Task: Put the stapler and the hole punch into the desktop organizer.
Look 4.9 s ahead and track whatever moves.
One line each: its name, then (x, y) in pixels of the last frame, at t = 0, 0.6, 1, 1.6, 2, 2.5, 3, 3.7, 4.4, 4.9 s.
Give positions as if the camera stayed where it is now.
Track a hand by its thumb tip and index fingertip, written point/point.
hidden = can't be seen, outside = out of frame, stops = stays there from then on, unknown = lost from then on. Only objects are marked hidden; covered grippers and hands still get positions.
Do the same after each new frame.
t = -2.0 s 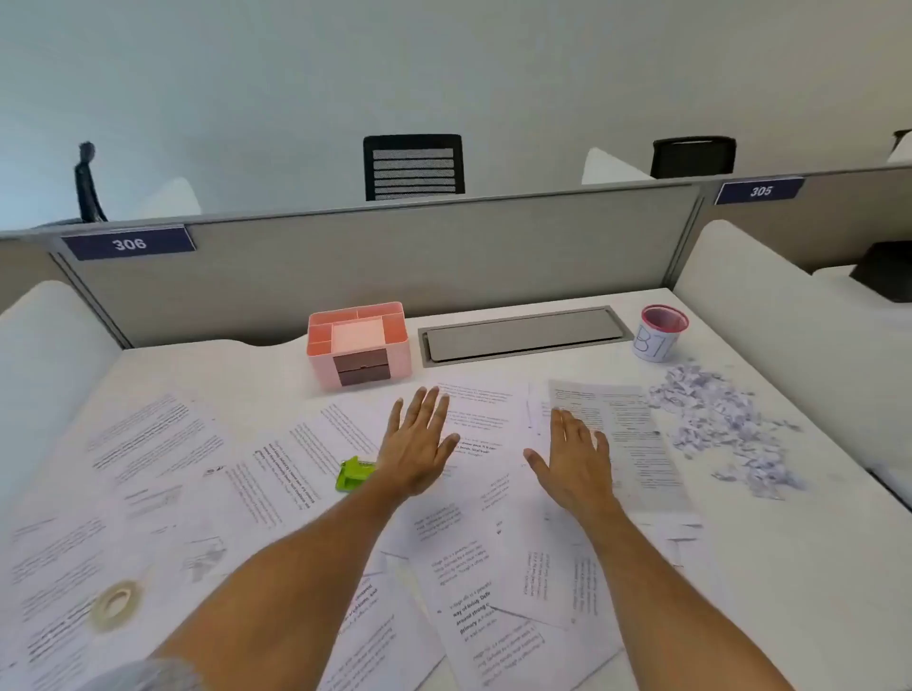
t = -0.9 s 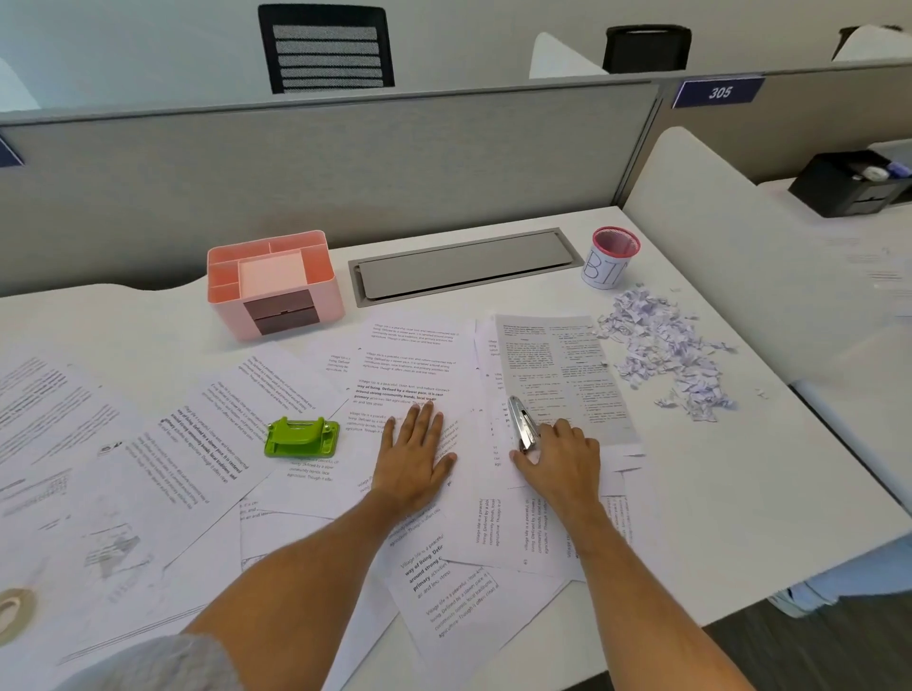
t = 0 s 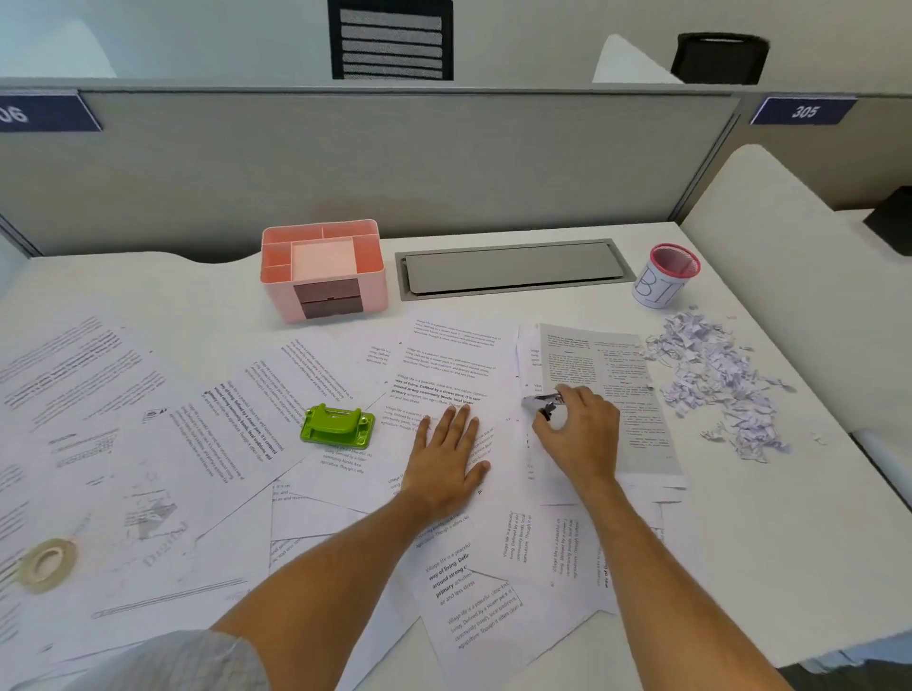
small silver stapler: (546, 409) (494, 363) (449, 327) (323, 256) (274, 247) (269, 264) (272, 274) stops
green hole punch: (338, 426) (338, 426) (338, 426) (338, 426) (338, 426) (338, 426) (338, 426) (335, 428) (340, 412) (345, 377)
left hand: (485, 456)/(471, 412) (486, 456)/(472, 412) (454, 416)/(439, 373) (269, 381)/(246, 353) (263, 389)/(235, 364) (263, 390)/(236, 366) (265, 390)/(236, 368) (331, 442)/(321, 401) (337, 423)/(325, 399) (331, 390)/(323, 365)
right hand: (542, 415)/(562, 394) (484, 369)/(504, 346) (437, 333)/(454, 313) (321, 275)/(320, 238) (271, 261)/(270, 230) (272, 272)/(269, 252) (313, 330)/(311, 310) (349, 403)/(367, 397) (348, 412)/(349, 386) (347, 376)/(359, 354)

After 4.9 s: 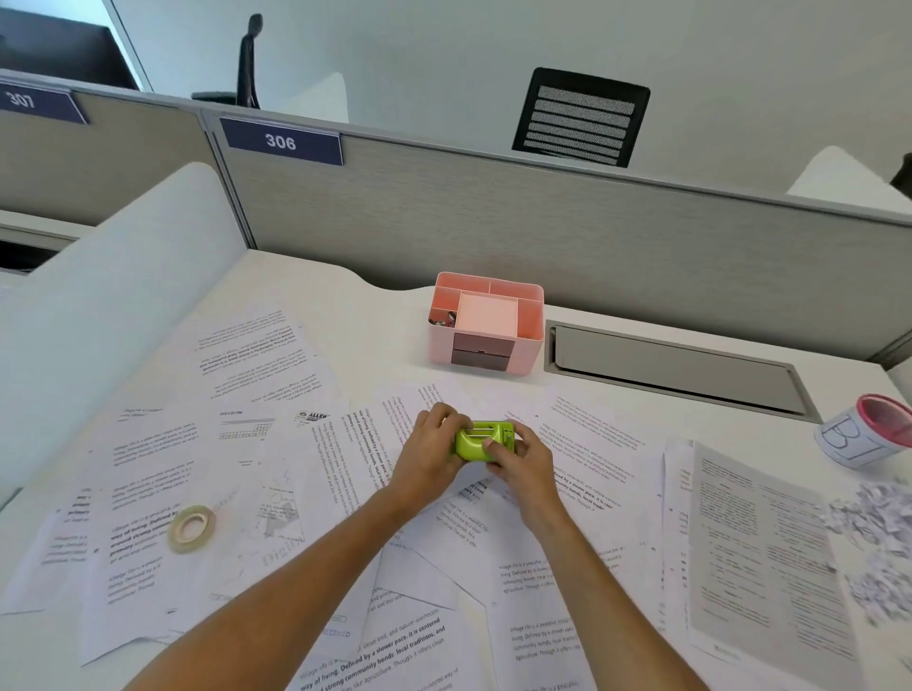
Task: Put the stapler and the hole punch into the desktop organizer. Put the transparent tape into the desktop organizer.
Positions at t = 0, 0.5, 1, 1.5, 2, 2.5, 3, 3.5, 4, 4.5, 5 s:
green hole punch: (484, 440) (533, 346) (551, 310) (544, 303) (529, 314) (528, 324) stops
roll of transparent tape: (191, 529) (191, 529) (191, 529) (191, 529) (191, 529) (191, 529) (191, 529) (191, 529) (248, 517) (313, 505) (414, 481)
left hand: (469, 449)/(467, 422) (451, 435)/(435, 396) (453, 438)/(439, 403) (453, 437)/(439, 402) (452, 437)/(439, 403) (452, 438)/(439, 404) (443, 431)/(437, 405) (280, 483)/(271, 452) (180, 553)/(200, 511) (323, 518)/(311, 471) (434, 491)/(421, 445)
right hand: (488, 441)/(502, 420) (535, 346)/(545, 340) (550, 305)/(562, 305) (535, 299)/(555, 296) (520, 319)/(541, 309) (516, 323)/(539, 315) (504, 383)/(518, 369) (458, 447)/(463, 429) (388, 503)/(389, 472) (350, 543)/(354, 487) (411, 503)/(421, 457)

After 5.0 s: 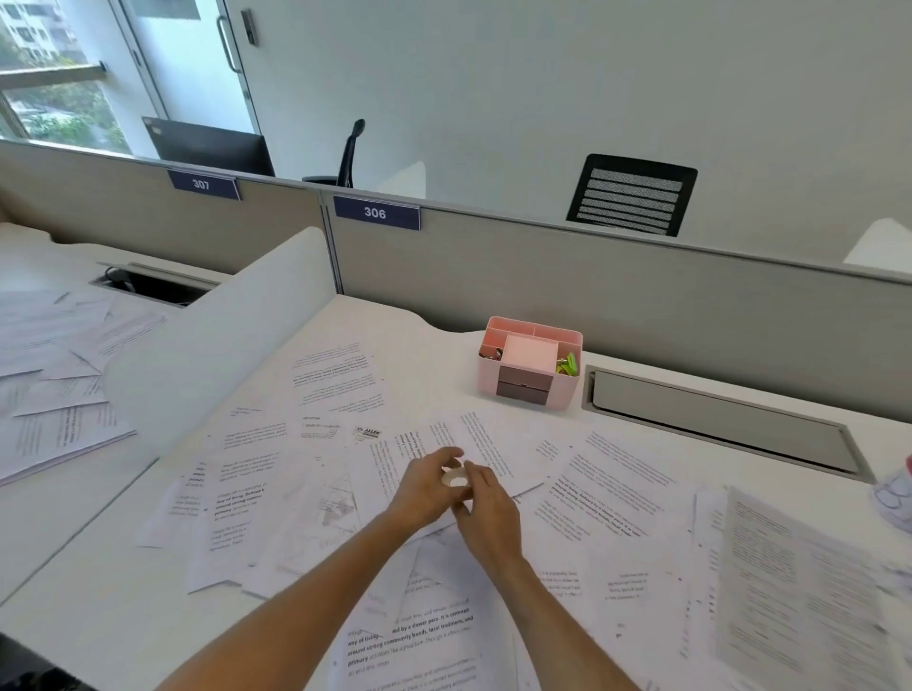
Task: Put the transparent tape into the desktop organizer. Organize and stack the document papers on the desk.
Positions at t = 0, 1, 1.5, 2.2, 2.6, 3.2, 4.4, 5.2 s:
roll of transparent tape: (456, 480) (535, 389) (528, 353) stops
left hand: (472, 490)/(464, 452) (440, 479)/(425, 446) (439, 479)/(424, 447) (440, 479)/(425, 448) (439, 479)/(424, 447) (439, 481)/(424, 449) (550, 598)/(552, 565) (565, 613)/(560, 554)
right hand: (452, 499)/(463, 462) (522, 394)/(543, 372) (522, 359)/(534, 341) (519, 364)/(527, 348) (519, 383)/(528, 360) (529, 396)/(544, 374) outside outside

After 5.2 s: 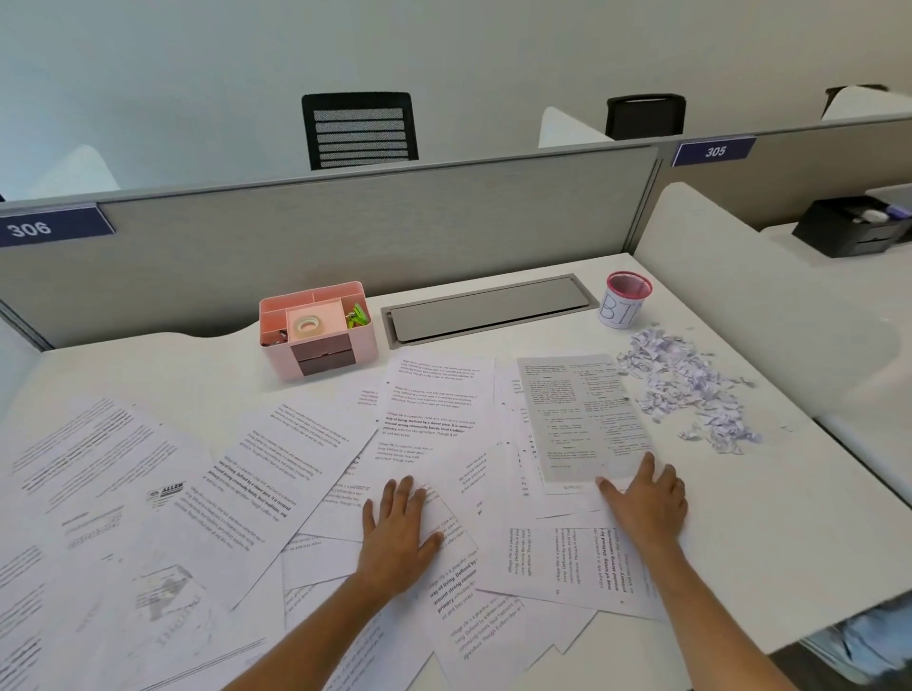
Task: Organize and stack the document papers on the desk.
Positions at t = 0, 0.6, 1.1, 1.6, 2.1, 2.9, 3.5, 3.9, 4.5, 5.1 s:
paper stack with grey two-column page: (584, 419) (584, 419) (576, 428) (533, 461) (513, 481) (506, 481) (500, 469) (504, 449) (492, 420) (544, 451)
left hand: (436, 526)/(415, 482) (450, 508)/(436, 469) (479, 493)/(463, 465) (467, 460)/(480, 474) (465, 485)/(472, 475) (448, 469)/(449, 457) (443, 463)/(439, 451) (440, 441)/(441, 435) (453, 436)/(451, 416) (420, 486)/(395, 459)
right hand: (600, 481)/(652, 458) (511, 501)/(544, 453) (540, 476)/(543, 455) (499, 494)/(492, 474) (484, 528)/(476, 528) (542, 453)/(538, 451) (533, 458)/(529, 437) (537, 441)/(535, 424) (518, 427)/(524, 404) (562, 434)/(557, 416)

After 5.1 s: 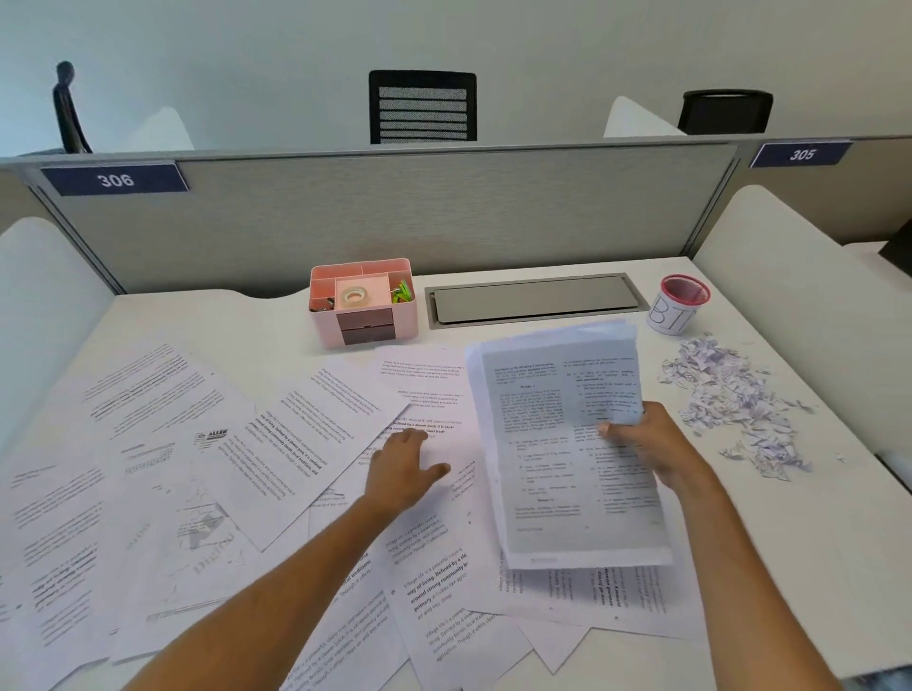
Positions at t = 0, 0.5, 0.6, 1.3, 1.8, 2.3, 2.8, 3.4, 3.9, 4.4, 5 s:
paper stack with grey two-column page: (573, 449) (567, 504) (566, 507) (558, 502) (544, 551) (540, 527) (539, 447) (500, 462) (491, 460) (506, 406) (481, 367)
white sheet with bold paragraph: (435, 577) (435, 577) (435, 577) (430, 564) (412, 550) (411, 556) (408, 555) (363, 472) (327, 470) (368, 396) (276, 353)
white sheet with short paragraphs: (584, 588) (584, 588) (584, 588) (584, 588) (481, 591) (478, 581) (525, 584) (486, 610) (463, 606) (425, 580) hidden
left hand: (447, 464)/(424, 435) (441, 490)/(406, 457) (441, 489)/(405, 459) (402, 460)/(404, 454) (400, 440)/(400, 442) (403, 453)/(402, 457) (409, 438)/(408, 443) (416, 400)/(426, 398) (408, 386)/(419, 394) (349, 371)/(386, 374) (399, 363)/(403, 347)
right hand: (596, 432)/(593, 414) (591, 489)/(581, 456) (590, 491)/(580, 459) (577, 474)/(569, 458) (560, 489)/(549, 484) (562, 476)/(556, 467) (570, 441)/(570, 424) (533, 452)/(532, 424) (519, 441)/(517, 419) (539, 404)/(546, 387) (514, 390)/(525, 365)

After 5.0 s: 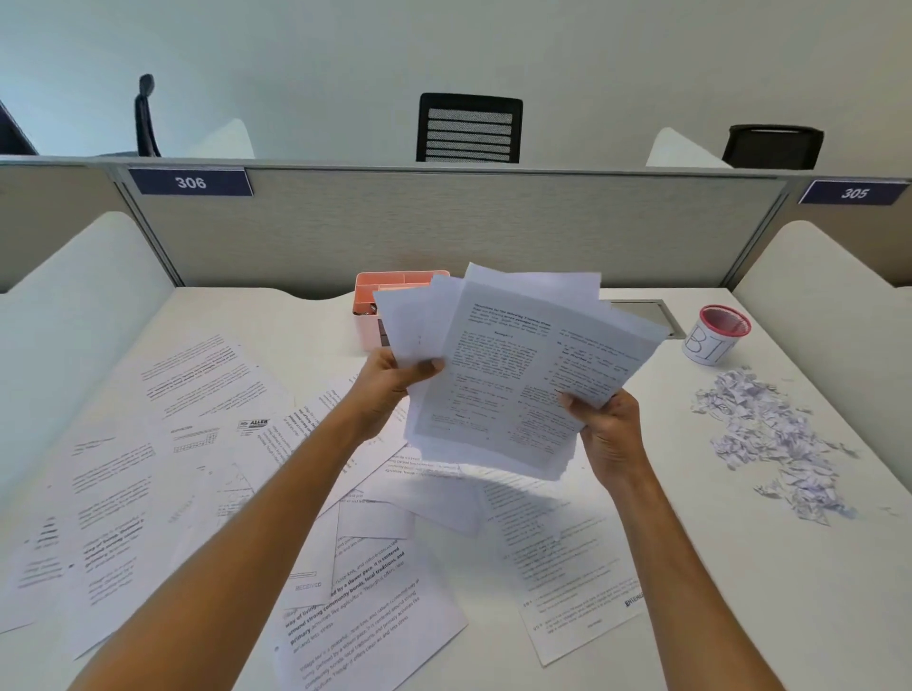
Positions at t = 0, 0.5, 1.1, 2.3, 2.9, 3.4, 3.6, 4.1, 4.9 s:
paper stack with grey two-column page: (520, 378) (497, 407) (479, 398) (393, 490) (382, 493) (359, 498) (338, 505) (328, 512) (325, 515)
printed sheet with blue logo: (567, 563) (567, 563) (567, 563) (527, 465) (453, 427) (426, 447) (395, 448) (386, 483) (379, 485)
white sheet with several text blocks: (467, 393) (467, 393) (467, 393) (467, 393) (467, 393) (467, 393) (467, 393) (467, 393) (449, 397)
left hand: (442, 367)/(445, 353) (454, 400)/(453, 376) (435, 410)/(436, 396) (358, 487)/(356, 471) (347, 462)/(352, 464) (344, 459)/(351, 460) (350, 467)/(351, 462) (354, 485)/(351, 474) (349, 480)/(347, 472)
right hand: (551, 403)/(564, 379) (525, 413)/(529, 396) (529, 456)/(537, 423) (557, 463)/(561, 444) (521, 418)/(512, 405) (456, 443)/(468, 437) (433, 445)/(459, 428) (474, 455)/(524, 432) (520, 441)/(536, 412)

